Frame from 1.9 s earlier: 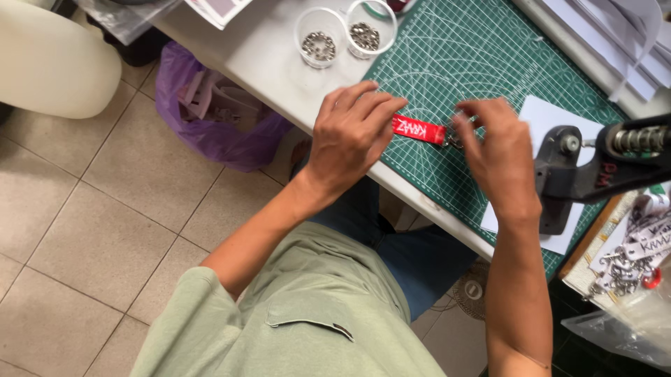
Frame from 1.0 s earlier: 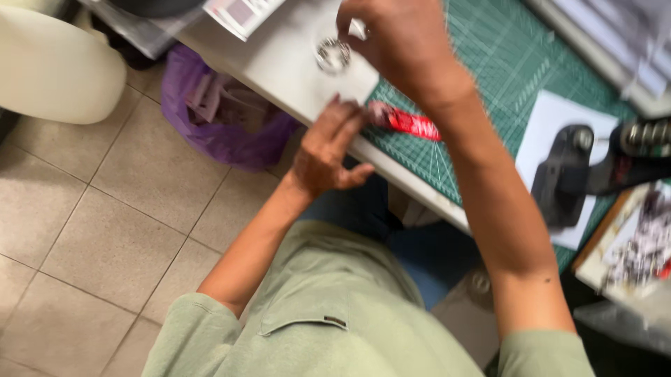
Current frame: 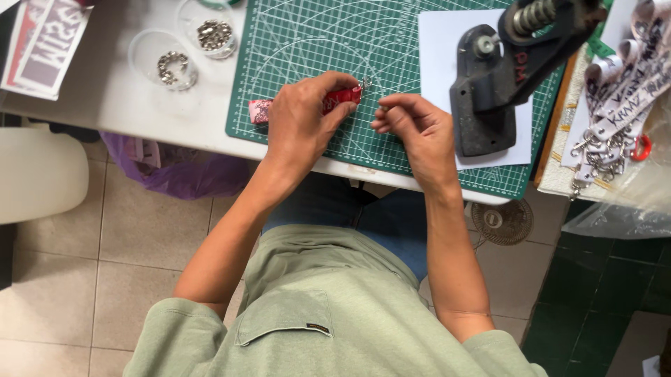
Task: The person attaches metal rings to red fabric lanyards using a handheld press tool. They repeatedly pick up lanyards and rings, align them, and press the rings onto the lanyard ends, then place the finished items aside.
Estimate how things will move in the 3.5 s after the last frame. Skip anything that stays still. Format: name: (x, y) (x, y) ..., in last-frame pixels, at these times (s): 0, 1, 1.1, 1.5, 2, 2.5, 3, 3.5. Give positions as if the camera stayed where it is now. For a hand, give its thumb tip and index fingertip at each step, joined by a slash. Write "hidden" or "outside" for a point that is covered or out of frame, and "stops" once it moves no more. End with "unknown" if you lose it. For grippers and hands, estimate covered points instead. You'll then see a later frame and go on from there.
red printed lanyard with metal clasp: (329, 102) (347, 113) (347, 113) (347, 120) (346, 126) (325, 109) (326, 116) (327, 129)
left hand: (355, 105)/(352, 82) (374, 113)/(374, 98) (376, 113)/(377, 99) (374, 117)/(375, 105) (373, 123)/(379, 111) (366, 124)/(365, 116) (356, 138)/(368, 126) (360, 151)/(372, 136)
right hand: (390, 111)/(382, 101) (379, 116)/(381, 110) (381, 116)/(383, 110) (379, 118)/(382, 112) (379, 116)/(393, 106) (377, 123)/(382, 113) (377, 142)/(382, 132) (384, 156)/(381, 138)

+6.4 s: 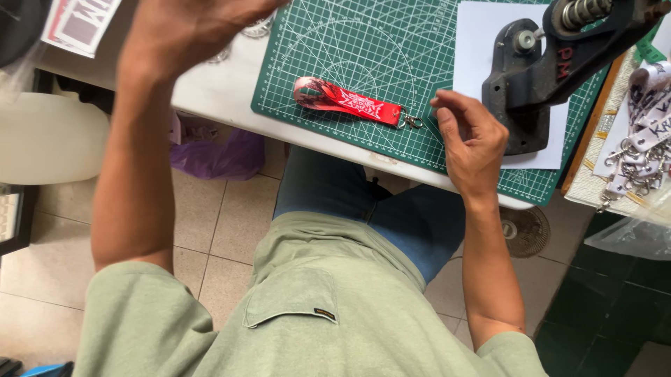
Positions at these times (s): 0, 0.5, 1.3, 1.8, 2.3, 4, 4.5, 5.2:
red printed lanyard with metal clasp: (351, 103) (351, 103) (357, 105) (356, 110) (349, 109) outside outside outside
left hand: (271, 3)/(265, 3) (412, 161)/(418, 165) (411, 146)/(411, 129) (423, 162)/(415, 135) (416, 177)/(407, 146) (336, 91)/(327, 66) unknown
right hand: (439, 105)/(440, 89) (414, 168)/(423, 157) (429, 123)/(429, 119) (433, 134)/(435, 127) (418, 140)/(434, 136) outside (361, 51)/(358, 25) (439, 3)/(385, 55)

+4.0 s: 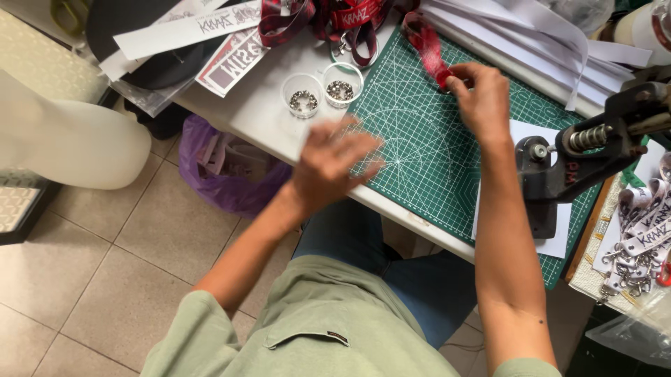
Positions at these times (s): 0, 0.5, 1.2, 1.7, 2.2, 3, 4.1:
red printed lanyard with metal clasp: (429, 50) (436, 68) stops
red printed lanyard with metal clasp: hidden hidden (400, 138) (368, 165) (398, 165) (368, 179) (417, 158)
right hand: (446, 78)/(455, 61) (400, 133)/(401, 113) (469, 112)/(418, 140) (413, 160)/(402, 152) (431, 154)/(426, 147) (339, 101)/(343, 92) (467, 136)/(472, 134)

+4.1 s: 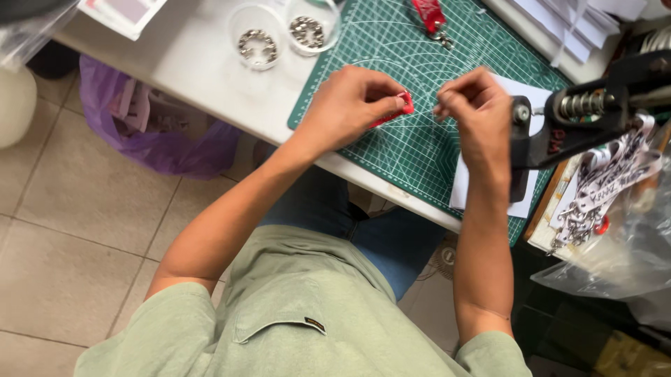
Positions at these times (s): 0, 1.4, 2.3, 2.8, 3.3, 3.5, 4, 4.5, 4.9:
red printed lanyard with metal clasp: (388, 113) (352, 114) (359, 119) (358, 122) (331, 124) (363, 102) (368, 100) (374, 102) (377, 107)
left hand: (405, 102)/(407, 96) (374, 96)/(370, 87) (374, 105)/(371, 97) (374, 107)/(372, 98) (363, 110)/(365, 100) (362, 109)/(364, 96) (368, 103)/(371, 94) (375, 107)/(377, 97) (386, 114)/(387, 107)
right hand: (440, 88)/(446, 85) (376, 104)/(378, 100) (377, 107)/(378, 99) (375, 107)/(376, 102) (363, 112)/(373, 76) (359, 113)/(363, 86) (372, 107)/(375, 100) (379, 109)/(383, 105) (385, 116)/(390, 112)

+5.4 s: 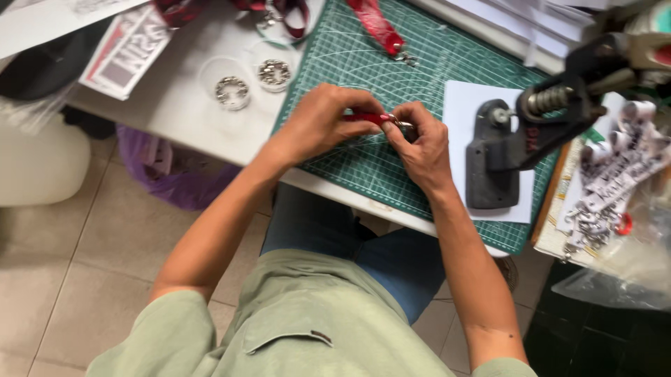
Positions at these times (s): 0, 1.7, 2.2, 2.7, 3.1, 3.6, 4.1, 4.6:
red printed lanyard with metal clasp: (362, 118) (356, 92) (358, 92) (349, 92) (345, 92) (343, 92) (346, 85) (346, 85)
right hand: (390, 126)/(395, 121) (405, 111)/(406, 108) (406, 111)/(408, 110) (396, 114)/(399, 110) (390, 114)/(393, 112) (387, 113)/(390, 112) (385, 134)/(387, 117) (402, 121)/(401, 116)

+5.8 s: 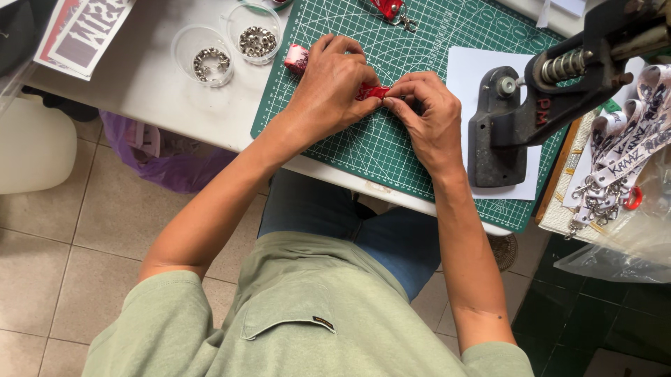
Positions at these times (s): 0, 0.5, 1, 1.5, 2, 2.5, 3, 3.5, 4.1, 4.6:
red printed lanyard with metal clasp: (341, 80) (342, 82) (342, 80) (375, 24) (374, 24) (363, 49) (343, 42) (343, 42) (349, 49) (348, 54)
left hand: (379, 100)/(374, 85) (381, 102)/(377, 90) (380, 101)/(374, 89) outside (367, 15)/(371, 4) (356, 37)/(360, 32) (387, 69)/(387, 60) (383, 51)/(383, 39) (374, 71)/(376, 54) (384, 75)/(384, 60)
right hand: (383, 100)/(388, 91) (384, 101)/(386, 87) (385, 99)/(388, 87) (426, 44)/(444, 14) (409, 59)/(415, 40) (391, 67)/(393, 45) (398, 67)/(390, 59) (406, 63)/(403, 60) (396, 74)/(395, 67) (392, 83)/(394, 74)

